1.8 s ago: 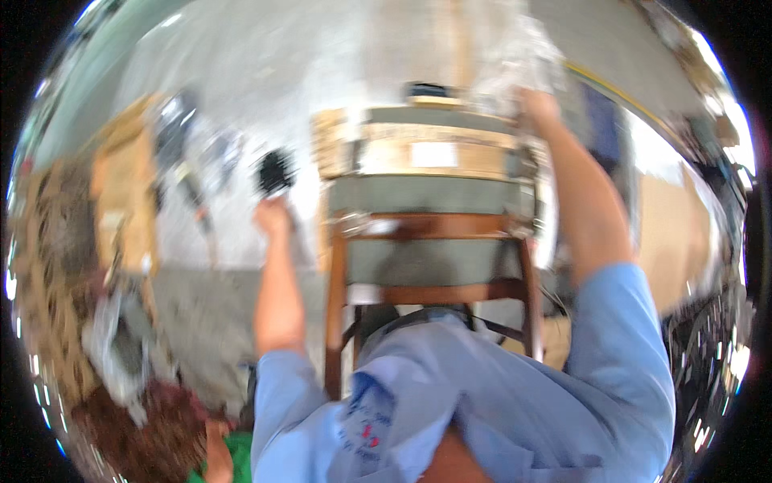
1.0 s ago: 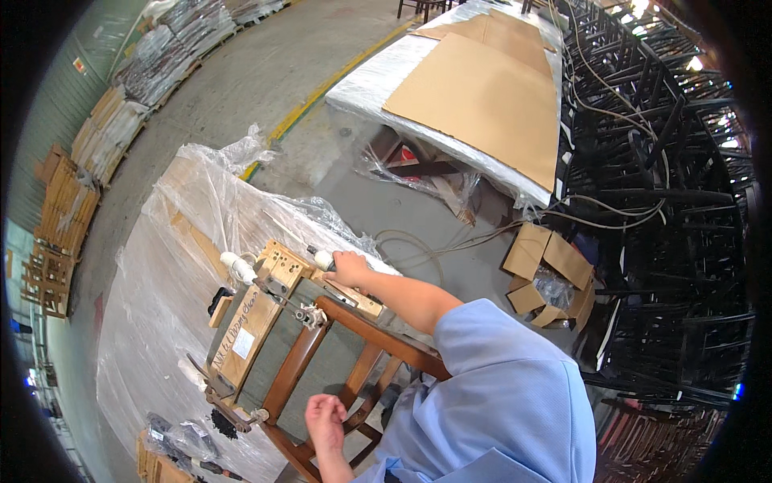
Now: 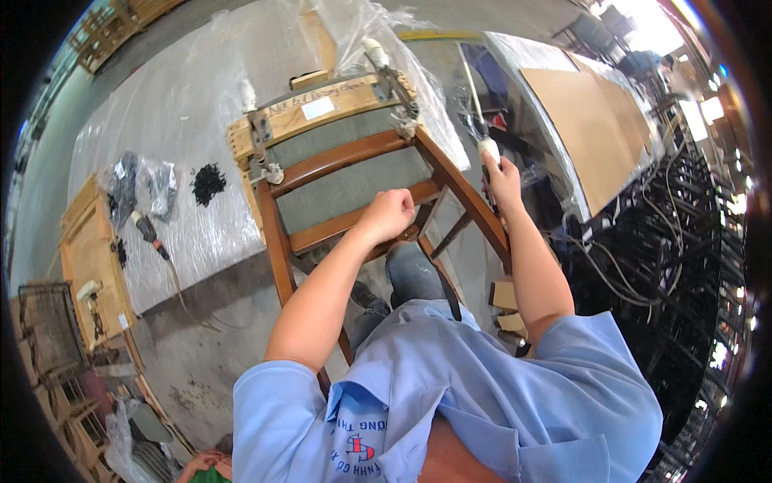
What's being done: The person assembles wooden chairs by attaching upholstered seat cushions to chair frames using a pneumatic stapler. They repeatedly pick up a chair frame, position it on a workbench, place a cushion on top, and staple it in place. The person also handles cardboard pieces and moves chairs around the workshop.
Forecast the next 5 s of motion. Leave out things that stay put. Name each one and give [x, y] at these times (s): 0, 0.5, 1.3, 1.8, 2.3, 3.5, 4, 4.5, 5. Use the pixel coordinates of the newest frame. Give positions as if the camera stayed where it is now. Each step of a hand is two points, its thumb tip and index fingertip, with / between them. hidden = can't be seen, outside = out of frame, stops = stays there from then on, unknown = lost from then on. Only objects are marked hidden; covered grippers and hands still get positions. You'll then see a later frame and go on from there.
long-bit pneumatic screwdriver: [489, 151] [487, 164] [527, 159] [495, 327] [449, 289] [450, 274] [453, 271] [453, 265] [443, 310]
left hand: [412, 213]/[407, 213] [405, 217]/[405, 217] [412, 203]/[413, 203] [382, 173]/[385, 183] [354, 180]/[356, 191] [366, 199]/[372, 196] [377, 197]/[380, 197] [378, 195]/[382, 198] [358, 179]/[362, 183]
right hand: [484, 155]/[485, 168] [483, 165]/[483, 180] [525, 164]/[519, 167] [493, 338]/[489, 330] [452, 302]/[446, 298] [456, 286]/[445, 282] [458, 281]/[446, 278] [456, 277]/[448, 273] [445, 324]/[438, 313]

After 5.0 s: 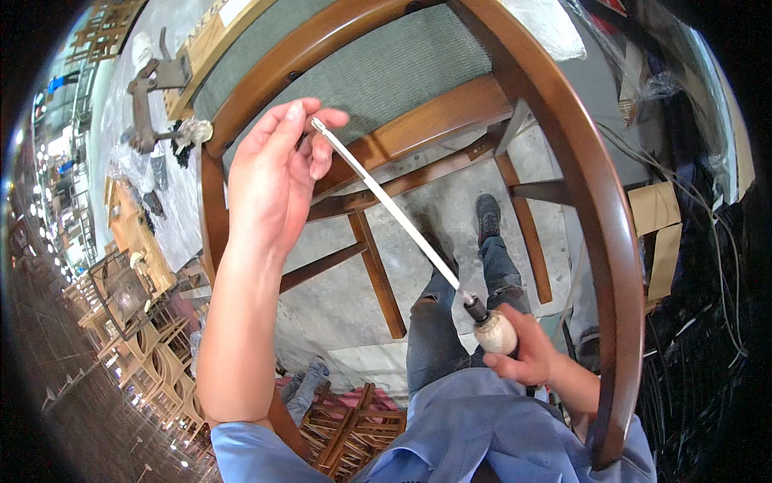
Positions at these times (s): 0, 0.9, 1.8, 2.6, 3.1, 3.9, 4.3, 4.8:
long-bit pneumatic screwdriver: [493, 331] [439, 303] [433, 285] [425, 275] [436, 303] [442, 307] [452, 316] [390, 341]
left hand: [290, 104]/[316, 103] [309, 111]/[313, 113] [328, 125]/[322, 129] [265, 107]/[274, 90] [257, 95]/[263, 83] [302, 104]/[310, 114] [322, 107]/[335, 111] [389, 159]/[376, 99]
right hand: [485, 363]/[486, 333] [434, 334]/[424, 319] [424, 312]/[415, 290] [413, 303]/[408, 280] [426, 331]/[430, 310] [435, 335]/[431, 315] [462, 339]/[438, 328] [369, 335]/[363, 312]

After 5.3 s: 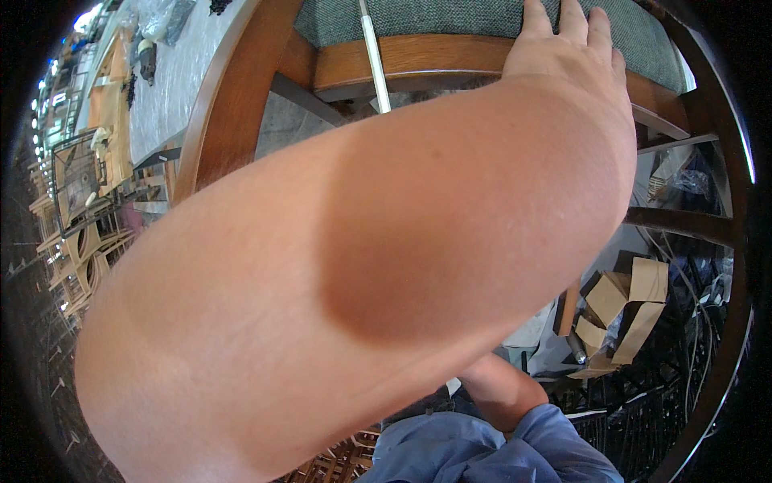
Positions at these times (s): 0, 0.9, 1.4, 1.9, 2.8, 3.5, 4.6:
long-bit pneumatic screwdriver: [378, 75] [447, 298] hidden [630, 1] hidden hidden hidden
wooden chair with green upholstery: [470, 54] [470, 54] [470, 54] [470, 54] [470, 54] [520, 104] [505, 115]
left hand: [570, 117]/[619, 28] [598, 118]/[614, 51] unknown
right hand: [394, 310]/[385, 273] [426, 307]/[424, 285] [614, 42]/[626, 52] [615, 2]/[642, 22] outside outside outside

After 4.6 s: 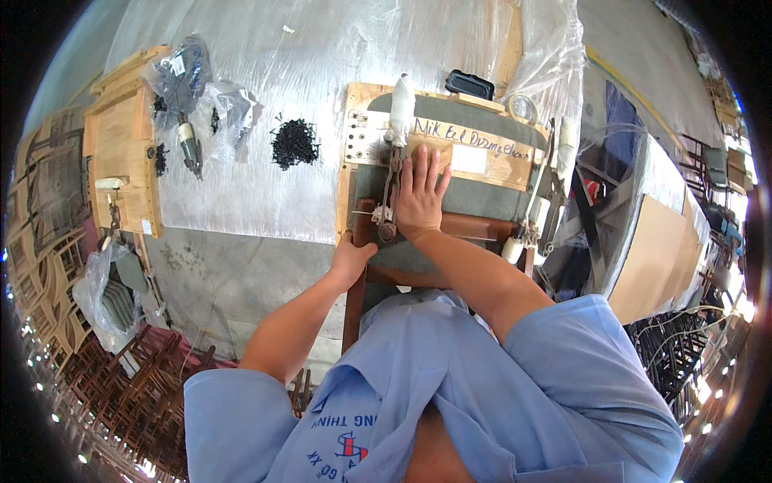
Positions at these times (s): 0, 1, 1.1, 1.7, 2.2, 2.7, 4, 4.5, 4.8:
long-bit pneumatic screwdriver: [513, 249] [513, 249] [513, 249] [513, 249] [513, 249] [513, 249] [506, 235] [488, 263] [453, 304]
toggle clamp with white-wrapped handle: [558, 193] [558, 193] [558, 193] [558, 193] [558, 193] [546, 144] [555, 175] stops
left hand: [373, 245]/[365, 233] [372, 253]/[364, 247] [369, 243]/[363, 242] [370, 209]/[365, 205] [371, 215]/[365, 210] [373, 220]/[363, 214] [371, 219]/[366, 213] [369, 220]/[359, 209] [373, 225]/[361, 213]
right hand: [395, 184]/[410, 155] [399, 193]/[410, 164] [399, 192]/[408, 163] [502, 257]/[520, 254] [535, 191]/[546, 187] [548, 107]/[555, 97] [488, 243]/[514, 239] [475, 273]/[486, 263] [461, 304]/[449, 298]

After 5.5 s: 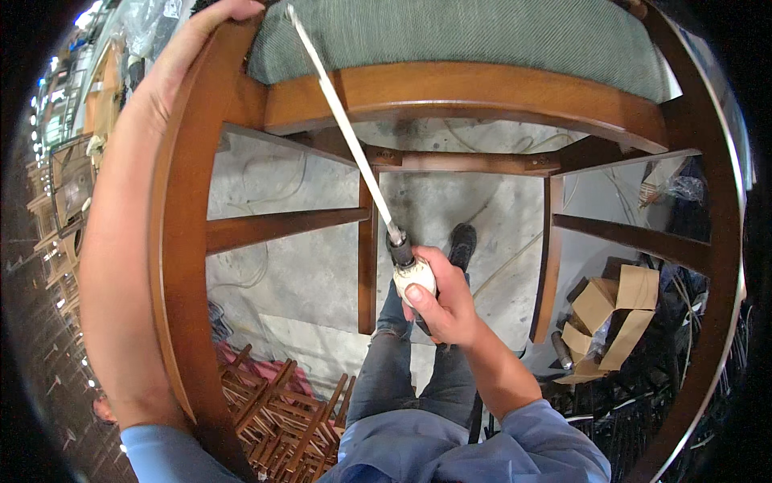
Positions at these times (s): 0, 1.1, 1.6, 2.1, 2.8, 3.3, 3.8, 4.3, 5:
long-bit pneumatic screwdriver: [414, 279] [383, 275] [410, 287] [396, 292] [377, 308] [381, 302] [390, 297] [394, 295] [374, 278]
left hand: [255, 4]/[270, 22] [229, 5]/[254, 14] outside outside/[283, 3] [257, 8]/[253, 24] [262, 3]/[273, 21] [254, 5]/[266, 24] [257, 9]/[267, 25] [266, 10]/[281, 28]
right hand: [405, 289]/[403, 259] [373, 284]/[371, 258] [396, 302]/[398, 268] [385, 308]/[384, 272] [382, 300]/[356, 287] [385, 285]/[359, 283] [391, 280]/[366, 278] [363, 334]/[365, 277] [348, 308]/[350, 269]

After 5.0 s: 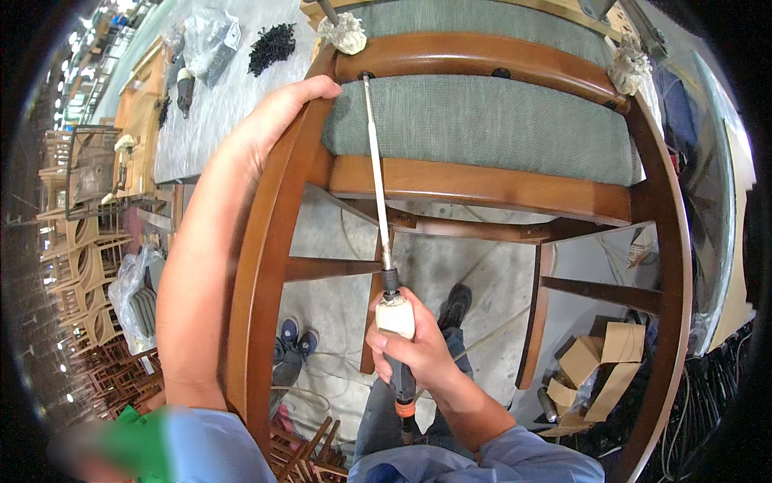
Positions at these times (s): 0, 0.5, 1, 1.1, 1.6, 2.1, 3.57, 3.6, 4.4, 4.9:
long-bit pneumatic screwdriver: [394, 318] [385, 319] [503, 418] [532, 431] [674, 157] [645, 85] stops
wooden chair with green upholstery: [476, 175] [476, 175] [476, 175] [476, 175] [476, 175] [476, 175] [512, 159] [510, 153] [463, 183] [489, 381]
left hand: [339, 85]/[342, 99] [346, 86]/[345, 97] [345, 89]/[345, 103] [340, 89]/[344, 101] [338, 67]/[329, 106] outside outside outside [312, 215]/[323, 197] [357, 350]/[355, 313]
right hand: [373, 338]/[375, 309] [366, 323]/[369, 306] [486, 423]/[499, 404] [515, 433]/[529, 417] [648, 161]/[658, 165] [618, 35]/[627, 58] [587, 165]/[594, 173] [587, 161]/[592, 168] [590, 173]/[585, 183] [551, 456]/[554, 447]

